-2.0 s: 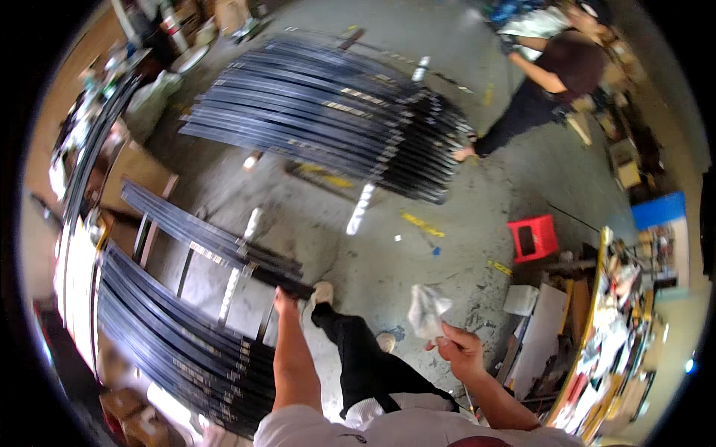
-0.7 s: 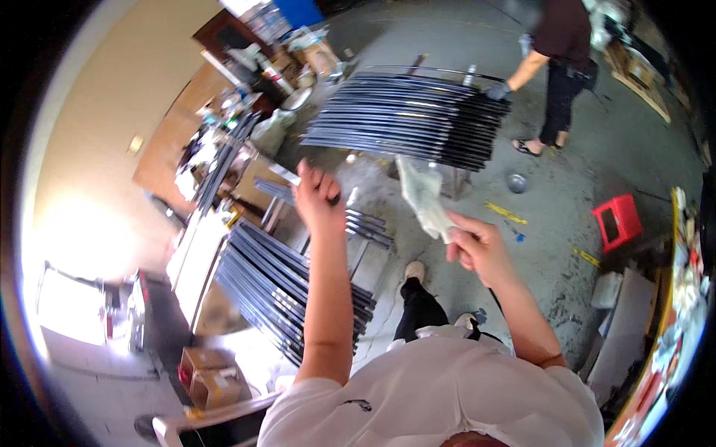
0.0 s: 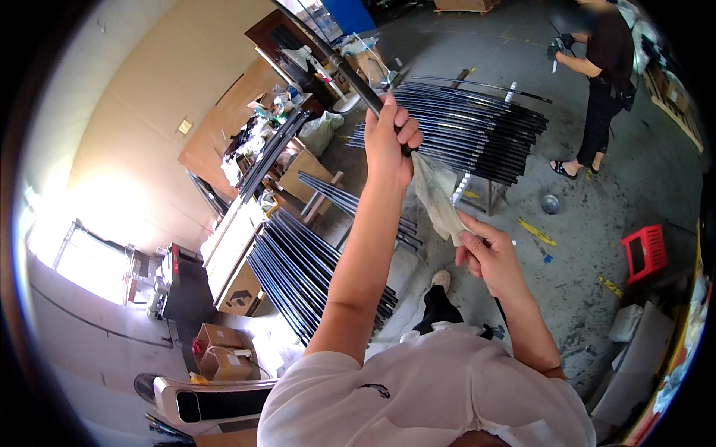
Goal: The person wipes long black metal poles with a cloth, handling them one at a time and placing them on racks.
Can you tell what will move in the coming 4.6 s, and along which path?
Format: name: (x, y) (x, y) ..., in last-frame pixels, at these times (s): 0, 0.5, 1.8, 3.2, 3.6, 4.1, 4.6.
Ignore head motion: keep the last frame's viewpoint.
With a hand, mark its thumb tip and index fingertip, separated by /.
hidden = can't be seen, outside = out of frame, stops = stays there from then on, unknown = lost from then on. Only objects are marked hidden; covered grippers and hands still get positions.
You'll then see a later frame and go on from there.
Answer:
long black tapered pole: (339, 61) (359, 86) (308, 97) (309, 89) (309, 82) (304, 91) (342, 100)
white cloth: (437, 196) (463, 242) (372, 152) (376, 160) (378, 161) (377, 170) hidden
thin rod with blue tip and yellow band: (500, 311) (500, 315) (432, 252) (437, 259) (439, 258) (442, 264) (463, 284)
left hand: (391, 99)/(391, 102) (447, 183)/(444, 178) (348, 117)/(350, 121) (351, 116)/(354, 118) (351, 116)/(356, 116) (349, 121)/(353, 121) (410, 164)/(409, 167)
right hand: (464, 237)/(454, 216) (461, 242)/(455, 226) (474, 327)/(465, 344) (479, 334)/(471, 349) (480, 334)/(471, 349) (481, 334)/(473, 349) (477, 315)/(471, 332)

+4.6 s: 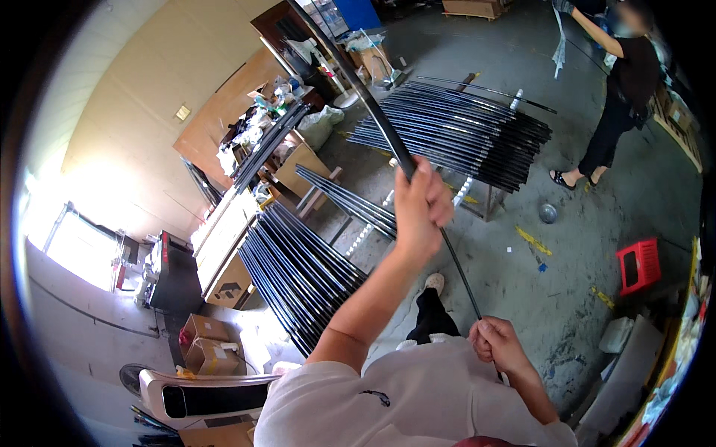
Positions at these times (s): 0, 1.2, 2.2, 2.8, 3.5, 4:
long black tapered pole: (360, 89) (280, 115) (236, 145) (221, 173) (423, 151) (595, 230)
thin rod with blue tip and yellow band: (469, 291) (434, 292) (445, 284) (484, 301) (690, 265) hidden
left hand: (429, 163)/(426, 166) (342, 165)/(352, 175) (270, 146)/(276, 152) (274, 192)/(282, 204) (425, 294)/(423, 292) (433, 289)/(430, 277)
right hand: (482, 323)/(475, 340) (465, 336)/(457, 344) (498, 334)/(496, 342) (517, 335)/(521, 336) (680, 276)/(679, 272) unknown

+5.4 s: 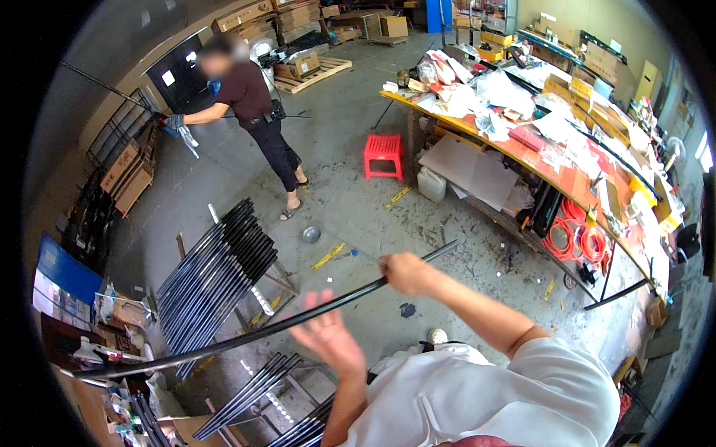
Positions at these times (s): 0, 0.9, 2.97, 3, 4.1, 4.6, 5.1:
long black tapered pole: (252, 336) (206, 368) (127, 343) (127, 343) (151, 321) (168, 339) (169, 330)
thin rod with blue tip and yellow band: (378, 261) (295, 326) (316, 352) (315, 352) (520, 364) (390, 386) (328, 377)
left hand: (317, 332)/(294, 310) (309, 344)/(288, 334) (161, 342)/(157, 336) (161, 342)/(157, 336) (255, 354)/(245, 341) (221, 358)/(218, 345) (248, 357)/(252, 351)
right hand: (387, 273)/(387, 273) (328, 337)/(339, 334) (368, 357)/(368, 356) (367, 358)/(368, 357) (309, 375)/(306, 365) (376, 382)/(382, 388) (342, 378)/(347, 375)

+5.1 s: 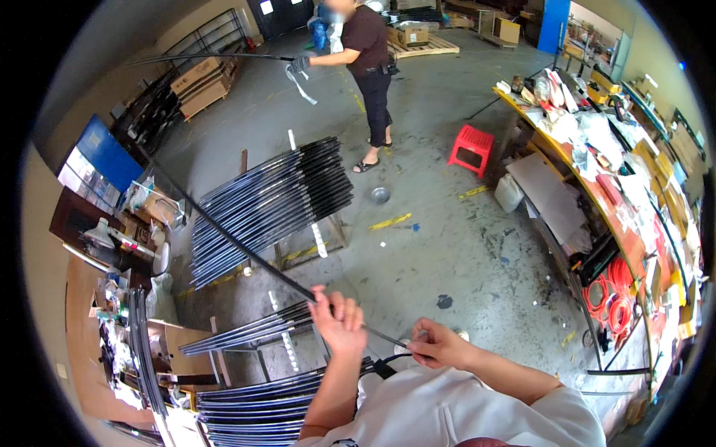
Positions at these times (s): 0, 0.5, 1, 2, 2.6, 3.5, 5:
long black tapered pole: (229, 237) (201, 277) (199, 289) (203, 304) (200, 314) (224, 317) (260, 332)
thin rod with blue tip and yellow band: (394, 341) (400, 352) (402, 340) (403, 335) (410, 334) (441, 345) (447, 339)
left hand: (316, 294)/(323, 290) (260, 303)/(269, 300) (255, 300)/(264, 299) (270, 315)/(285, 315) (203, 328)/(213, 306) (277, 332)/(297, 331) (234, 328)/(253, 327)
right hand: (411, 345)/(415, 344) (461, 369)/(457, 368) (487, 355)/(479, 360) (470, 349)/(462, 345) (471, 338)/(460, 331) (436, 349)/(423, 332) (476, 340)/(474, 334)

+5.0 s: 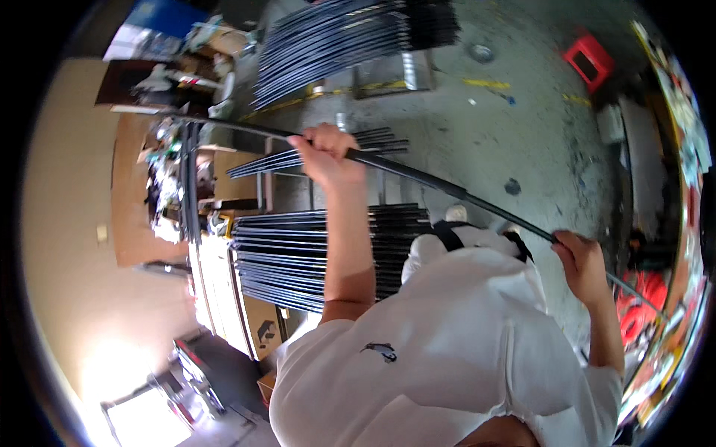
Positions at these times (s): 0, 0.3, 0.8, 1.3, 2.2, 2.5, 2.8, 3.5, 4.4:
long black tapered pole: (319, 144) (289, 134) (279, 138) (295, 164) (291, 172) (245, 176) (275, 151) (269, 139) (323, 141)
thin rod with blue tip and yellow band: (531, 228) (525, 237) (534, 236) (499, 239) (487, 248) (509, 221) (523, 213) (537, 217) (518, 261)
left hand: (288, 137)/(312, 136) (295, 135)/(317, 140) (281, 138)/(304, 144) (266, 159)/(284, 167) (255, 159)/(275, 170) (205, 173)/(223, 179) (232, 145)/(251, 148) (225, 131)/(242, 135) (279, 118)/(300, 128)
right hand: (559, 248)/(560, 239) (552, 259)/(550, 263) (565, 259)/(563, 264) (542, 262)/(539, 265) (536, 273)/(537, 271) (589, 259)/(592, 242) (554, 254)/(552, 210) (619, 262)/(624, 248) (532, 278)/(532, 248)

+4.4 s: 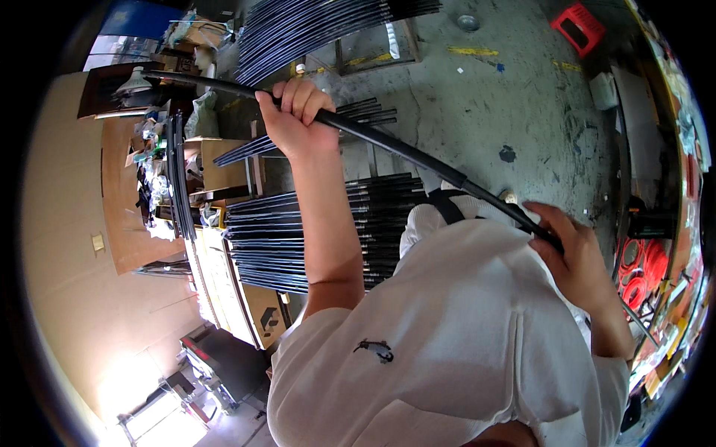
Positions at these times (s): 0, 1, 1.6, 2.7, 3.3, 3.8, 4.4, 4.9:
long black tapered pole: (302, 108) (286, 114) (267, 120) (368, 64) (476, 60) (505, 98) (627, 260) (592, 269)
thin rod with blue tip and yellow band: (524, 221) (537, 241) (488, 213) (652, 242) hidden hidden hidden hidden
left hand: (255, 91)/(276, 97) (275, 111)/(295, 113) (259, 118)/(277, 121) (464, 83)/(482, 86) (424, 35)/(444, 30) (326, 34)/(333, 29) (373, 80)/(380, 80) (311, 79)/(310, 71)
right hand: (540, 240)/(537, 206) (533, 243)/(530, 256) (533, 246)/(538, 250) (620, 211)/(628, 190) (681, 298)/(684, 304) unknown

